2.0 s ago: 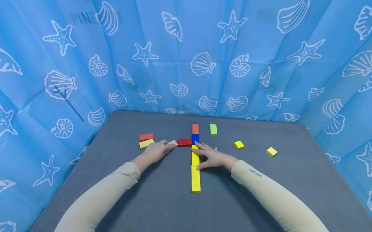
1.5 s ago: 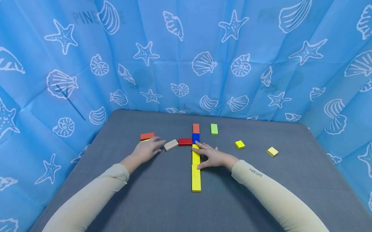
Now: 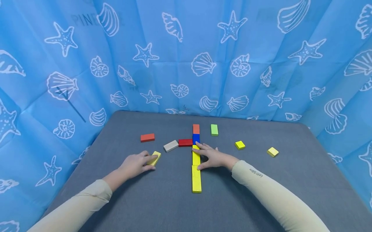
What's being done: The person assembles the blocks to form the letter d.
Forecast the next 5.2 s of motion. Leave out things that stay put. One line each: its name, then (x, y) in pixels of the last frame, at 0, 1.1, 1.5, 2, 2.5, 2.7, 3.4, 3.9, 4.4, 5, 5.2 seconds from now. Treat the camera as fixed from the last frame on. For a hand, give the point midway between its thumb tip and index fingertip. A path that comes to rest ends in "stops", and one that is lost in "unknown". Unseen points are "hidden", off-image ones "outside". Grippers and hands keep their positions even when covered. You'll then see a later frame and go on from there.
orange-red rectangular block: (148, 137) (148, 137) (148, 137) (148, 137) (148, 137) (148, 137) (148, 137) (149, 137) (146, 139) (150, 162) (153, 168)
left hand: (160, 163) (163, 162) (166, 160) (168, 160) (168, 160) (168, 160) (154, 144) (154, 141) (150, 144) (155, 166) (157, 173)

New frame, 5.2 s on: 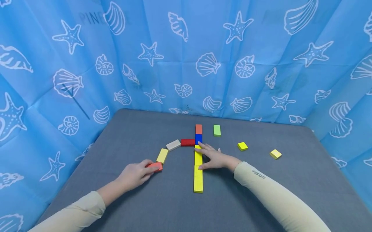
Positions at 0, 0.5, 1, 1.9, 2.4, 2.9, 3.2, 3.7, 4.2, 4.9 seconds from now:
orange-red rectangular block: (155, 167) (158, 175) (163, 175) (162, 173) stops
left hand: (159, 172) (166, 181) (167, 180) (166, 179) (166, 178) stops

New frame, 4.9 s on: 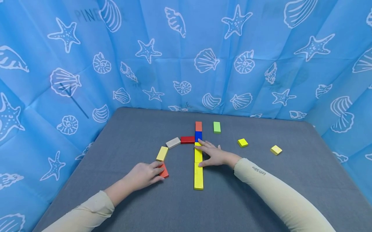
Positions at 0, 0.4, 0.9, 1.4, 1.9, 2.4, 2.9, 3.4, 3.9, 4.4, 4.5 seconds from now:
light green rectangular block: (217, 127) (217, 127) (217, 127) (217, 127) (217, 127) (216, 128) (215, 129) (201, 127) (179, 153) (175, 182) (176, 185)
left hand: (168, 175) (167, 171) (166, 152) (189, 131) (218, 131) (221, 135) (222, 134) (209, 132) (187, 158) (185, 190) (185, 192)

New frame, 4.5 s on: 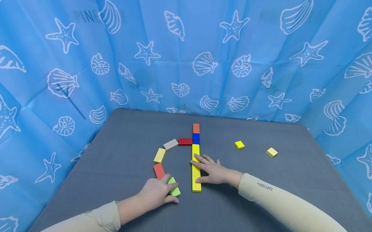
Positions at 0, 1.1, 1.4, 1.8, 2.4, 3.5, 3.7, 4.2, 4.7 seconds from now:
left hand: (183, 194) (176, 196) (177, 196) (178, 195) (178, 194) (180, 195) (180, 195) (179, 194) (176, 184)

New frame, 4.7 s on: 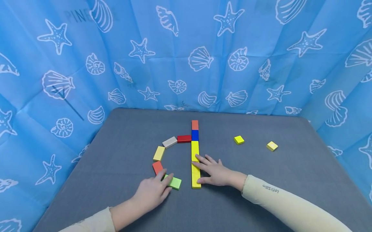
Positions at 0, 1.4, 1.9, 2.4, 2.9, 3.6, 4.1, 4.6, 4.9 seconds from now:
bright yellow square block: (239, 140) (239, 140) (236, 142) (219, 148) (200, 171) (184, 185) stops
left hand: (175, 181) (168, 165) stops

